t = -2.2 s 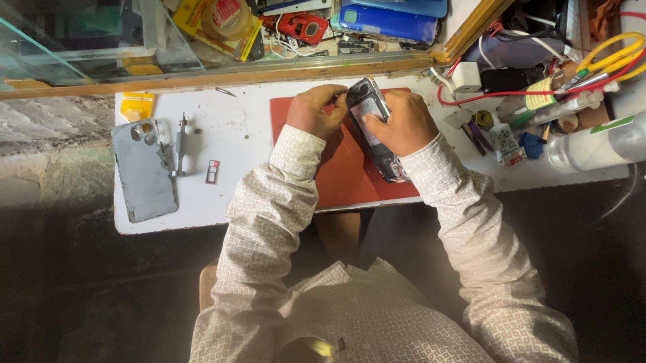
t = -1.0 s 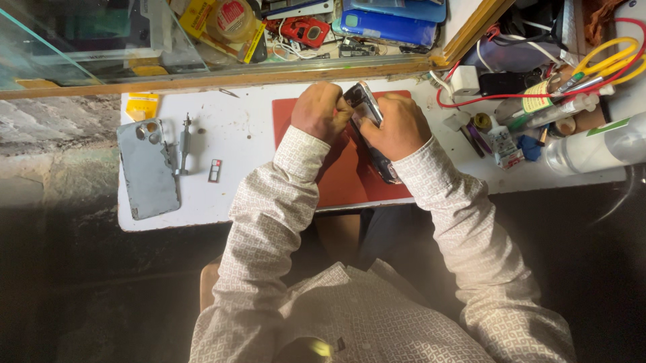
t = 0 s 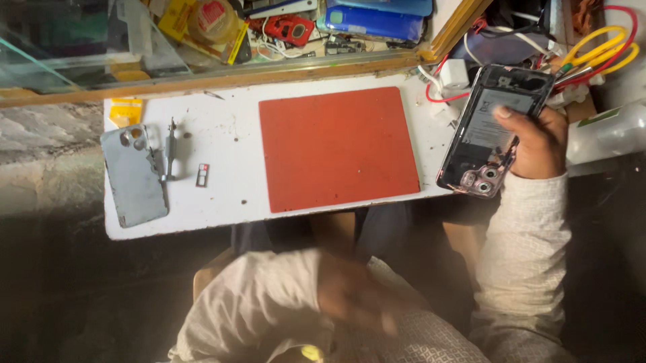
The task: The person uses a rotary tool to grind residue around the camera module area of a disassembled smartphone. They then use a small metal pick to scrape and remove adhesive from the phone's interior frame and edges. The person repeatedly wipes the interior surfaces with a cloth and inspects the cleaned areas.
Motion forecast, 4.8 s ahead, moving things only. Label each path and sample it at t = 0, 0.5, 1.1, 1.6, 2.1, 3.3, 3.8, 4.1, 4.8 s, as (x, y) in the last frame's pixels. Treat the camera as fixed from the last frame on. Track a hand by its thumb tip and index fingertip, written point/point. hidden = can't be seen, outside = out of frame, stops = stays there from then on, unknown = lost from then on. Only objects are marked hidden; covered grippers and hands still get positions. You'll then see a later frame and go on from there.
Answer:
smartphone with exposed interior: (495, 131) (435, 147) (359, 130) (329, 131) (331, 124) (334, 125) (334, 125) (333, 124) (329, 131)
small flat metal scraper blade: (445, 116) (445, 116) (445, 116) (445, 116) (445, 116) (445, 116) (445, 116) (445, 116) (435, 107)
left hand: (385, 276)/(390, 240) (366, 252)/(373, 219) (343, 112)/(347, 102) (266, 91)/(322, 72) (282, 94)/(323, 73) (283, 98)/(322, 79) (283, 97)/(322, 79) (282, 96)/(321, 76) (273, 89)/(316, 70)
right hand: (507, 116)/(500, 107) (435, 130)/(429, 123) (374, 109)/(367, 100) (332, 100)/(333, 90) (309, 112)/(310, 101) (306, 114)/(307, 108) (307, 113)/(308, 107) (307, 109)/(309, 106) (434, 114)/(441, 107)

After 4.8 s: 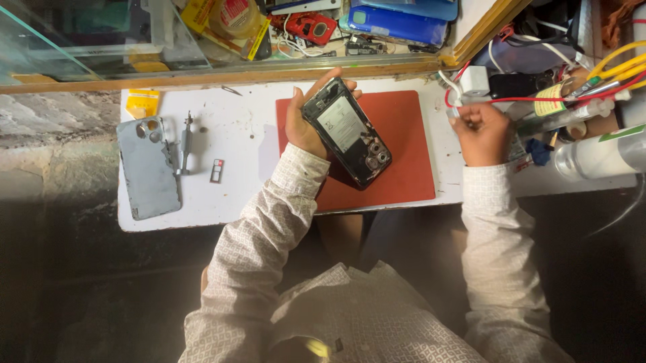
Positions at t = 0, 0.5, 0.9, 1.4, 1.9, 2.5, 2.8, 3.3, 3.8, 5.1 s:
smartphone with exposed interior: (346, 132) (348, 132) (353, 115) (363, 137) (358, 143) (373, 142) stops
small flat metal scraper blade: (454, 113) (456, 121) (429, 133) (412, 117) (389, 130) (344, 147) (331, 153) (332, 154) (343, 146) hidden
left hand: (292, 87)/(336, 70) (299, 86)/(337, 70) (310, 86)/(320, 60) (331, 145)/(326, 121) (335, 158)/(329, 145) (345, 177)/(344, 145) (344, 171)/(349, 150) (343, 172)/(347, 149) (348, 177)/(348, 149) (346, 168)/(346, 154)
right hand: (452, 119)/(459, 113) (456, 128)/(462, 121) (429, 135)/(426, 133) (405, 122)/(404, 122) (388, 135)/(390, 130) (353, 148)/(354, 137) (337, 156)/(339, 145) (342, 152)/(344, 145) (348, 149)/(349, 141) (339, 153)/(341, 148)

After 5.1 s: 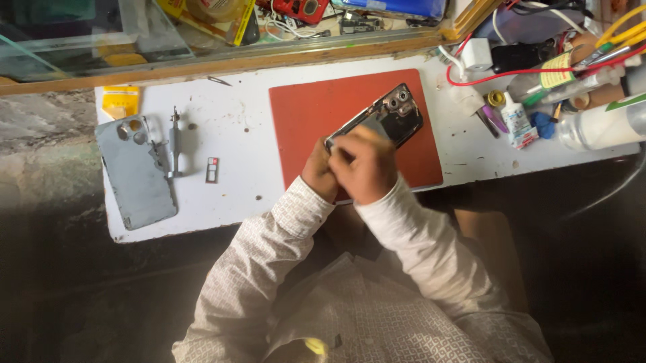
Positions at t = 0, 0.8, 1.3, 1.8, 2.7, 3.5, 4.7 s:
smartphone with exposed interior: (374, 124) (375, 123) (376, 130) (378, 128) (394, 127) (372, 114) (383, 110)
small flat metal scraper blade: hidden hidden (362, 123) (449, 95) (466, 126) (397, 104) (364, 116)
left hand: (347, 155)/(346, 142) (347, 158)/(348, 138) (352, 165)/(348, 136) (340, 147)/(335, 126) (327, 98)/(337, 100) (346, 122)/(343, 105) (357, 141)/(353, 115)
right hand: (342, 142)/(343, 136) (344, 141)/(346, 138) (366, 129)/(367, 124) (443, 98)/(444, 93) (459, 123)/(459, 119) (401, 104)/(403, 102) (367, 115)/(369, 104)

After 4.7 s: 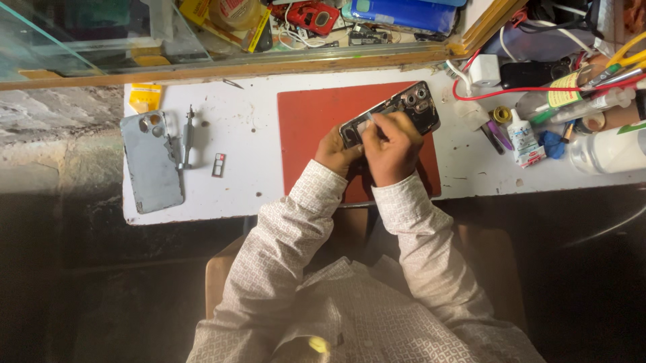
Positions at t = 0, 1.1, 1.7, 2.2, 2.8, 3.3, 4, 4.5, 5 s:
smartphone with exposed interior: (390, 120) (391, 120) (393, 120) (393, 120) (392, 120) (392, 120) (392, 131) (388, 150) (389, 152)
small flat metal scraper blade: (365, 124) (348, 132) (365, 122) (348, 132) (349, 131) (396, 124) (466, 114) (456, 160) (454, 163)
left hand: (362, 149)/(360, 123) (361, 138)/(361, 123) (364, 144)/(361, 125) (359, 138)/(361, 128) (360, 139)/(361, 127) (358, 139)/(361, 128) (347, 124)/(343, 108) (345, 118)/(344, 121) (331, 119)/(345, 121)
right hand: (369, 124)/(371, 113) (357, 131)/(359, 123) (365, 125)/(366, 119) (357, 131)/(359, 127) (359, 128)/(361, 125) (361, 131)/(365, 125) (455, 118)/(460, 108) (443, 159)/(451, 152) (441, 162)/(448, 156)

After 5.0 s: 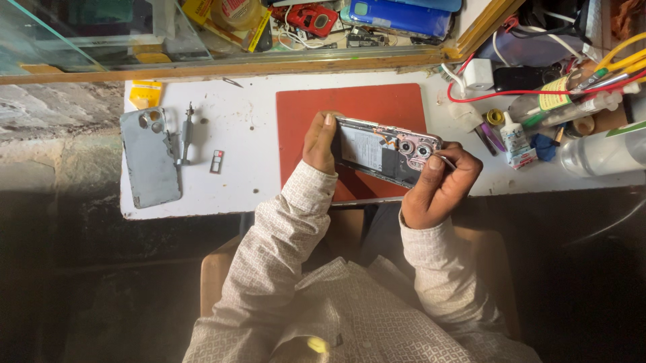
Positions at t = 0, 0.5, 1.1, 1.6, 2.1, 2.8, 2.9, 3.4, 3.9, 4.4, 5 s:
small flat metal scraper blade: (447, 161) (445, 150) (428, 155) (429, 154) (436, 150) (454, 146) (455, 146) (454, 148) (443, 149) (431, 158) (432, 154)
left hand: (328, 119)/(342, 122) (344, 125)/(342, 112) (341, 123)/(340, 120) (333, 131)/(332, 124) (324, 124)/(322, 121) (329, 125)/(333, 115) (329, 125)/(332, 114) (328, 122)/(330, 115) (327, 124)/(327, 117) (324, 122)/(324, 122) (323, 128)/(316, 131)
right hand: (435, 160)/(442, 154) (433, 146)/(441, 142) (418, 150)/(427, 146) (419, 148)/(428, 144) (426, 146)/(435, 142) (442, 145)/(447, 139) (443, 144)/(448, 138) (443, 146)/(447, 141) (433, 149)/(439, 144) (419, 154)/(429, 150) (421, 151)/(430, 147)

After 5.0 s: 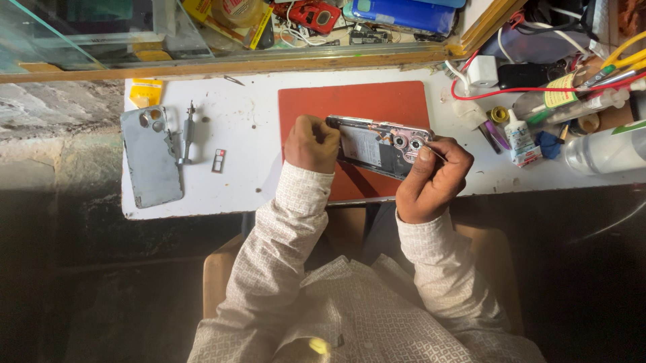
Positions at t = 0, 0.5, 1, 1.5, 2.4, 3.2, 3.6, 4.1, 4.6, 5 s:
smartphone with exposed interior: (380, 147) (381, 148) (381, 148) (380, 148) (376, 150) (374, 151) (375, 149) (384, 143) (428, 126) (417, 136)
small flat metal scraper blade: (437, 152) (438, 154) (438, 154) (438, 154) (428, 158) (425, 162) (426, 161) (447, 143) (498, 121) (487, 127)
thin adhesive strand: hidden (320, 123) (317, 125) (317, 124) (312, 135) (314, 147) hidden hidden hidden hidden
left hand: (325, 126)/(318, 129) (318, 126)/(313, 128) (310, 127)/(309, 129) (302, 129)/(301, 130) (298, 136)/(300, 131) (288, 165)/(292, 164) (279, 184)/(281, 183) (266, 200)/(258, 196) (167, 247)/(161, 242) (326, 183)/(311, 143)
right hand: (426, 149)/(434, 145) (426, 152)/(436, 146) (427, 151)/(435, 147) (428, 150)/(437, 146) (418, 153)/(429, 149) (415, 156)/(426, 152) (416, 154)/(427, 151) (436, 140)/(443, 136) (486, 119)/(485, 117) (475, 126)/(473, 126)

